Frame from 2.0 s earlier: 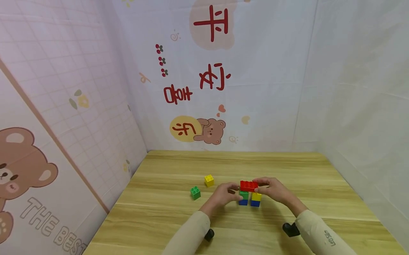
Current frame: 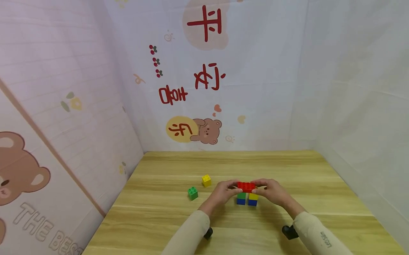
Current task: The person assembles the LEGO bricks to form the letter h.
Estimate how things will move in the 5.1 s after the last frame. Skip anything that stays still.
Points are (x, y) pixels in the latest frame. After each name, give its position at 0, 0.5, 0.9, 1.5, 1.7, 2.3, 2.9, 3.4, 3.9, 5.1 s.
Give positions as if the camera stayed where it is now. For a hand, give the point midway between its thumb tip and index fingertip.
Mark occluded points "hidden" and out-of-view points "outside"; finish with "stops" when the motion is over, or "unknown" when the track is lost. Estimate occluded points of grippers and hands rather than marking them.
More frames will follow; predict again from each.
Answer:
long red brick: (246, 187) (246, 187) (246, 187) (246, 187) (246, 187) (237, 186) (226, 186) stops
green and blue brick stack: (241, 199) (241, 199) (241, 199) (241, 199) (241, 199) (233, 198) (221, 199) stops
yellow and blue brick stack: (253, 200) (253, 200) (253, 200) (254, 200) (254, 199) (245, 199) (234, 198) stops
left hand: (243, 188) (243, 189) (243, 189) (243, 190) (243, 189) (234, 189) (223, 190) (223, 189) (221, 189) (191, 196)
right hand: (252, 189) (252, 188) (255, 194) (251, 189) (252, 189) (242, 189) (231, 190) (237, 189) stops

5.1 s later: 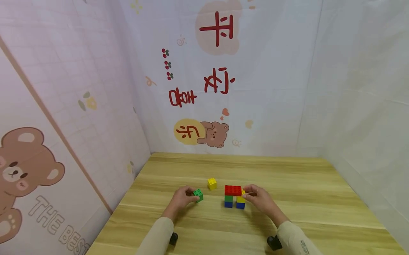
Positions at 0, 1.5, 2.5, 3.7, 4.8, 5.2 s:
green square brick: (199, 195) (206, 175) (226, 178) (229, 185) stops
left hand: (197, 197) (206, 175) (225, 179) (229, 184) stops

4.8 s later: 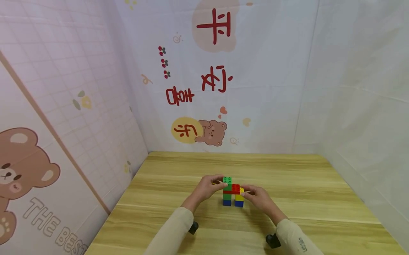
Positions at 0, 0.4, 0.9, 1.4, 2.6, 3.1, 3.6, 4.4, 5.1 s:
yellow square brick: (211, 182) (211, 182) (211, 182) (211, 182) (210, 181) (206, 175) (205, 170) (211, 166) (219, 167)
left hand: (228, 183) (227, 183) (216, 187) (206, 180) (208, 182) (205, 176) (203, 171) (209, 166) (217, 167)

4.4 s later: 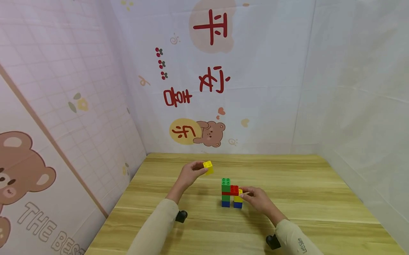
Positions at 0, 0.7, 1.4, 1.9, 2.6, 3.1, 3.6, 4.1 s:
yellow square brick: (208, 167) (216, 168) (222, 173) (225, 176) stops
left hand: (207, 167) (214, 168) (222, 173) (224, 176) (225, 177) (226, 177) (225, 179) (225, 180)

